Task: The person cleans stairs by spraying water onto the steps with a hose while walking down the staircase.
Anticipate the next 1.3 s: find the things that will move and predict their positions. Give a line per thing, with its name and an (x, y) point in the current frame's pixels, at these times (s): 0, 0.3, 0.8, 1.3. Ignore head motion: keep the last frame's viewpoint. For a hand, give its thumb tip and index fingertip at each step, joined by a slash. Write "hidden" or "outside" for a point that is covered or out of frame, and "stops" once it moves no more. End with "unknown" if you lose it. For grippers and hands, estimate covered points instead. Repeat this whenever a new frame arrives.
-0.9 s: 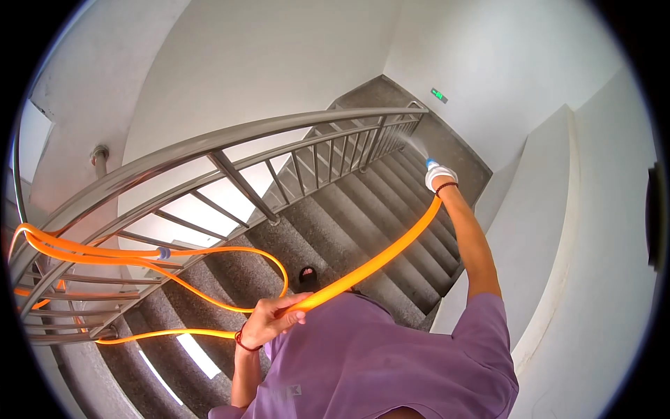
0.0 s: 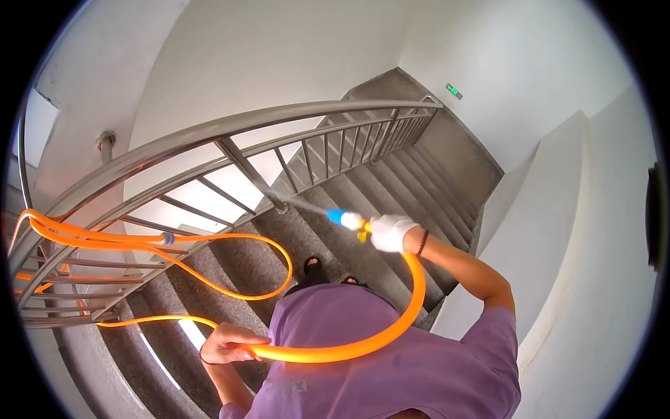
orange water hose with blue nozzle: (356, 350) (359, 304) (378, 280) (290, 218)
left hand: (253, 357)/(265, 339) (281, 334)/(288, 318) (312, 314)/(316, 295) (229, 272)/(223, 267)
right hand: (382, 232)/(384, 232) (407, 223)/(410, 224) (447, 205)/(449, 200) (368, 233)/(368, 239)

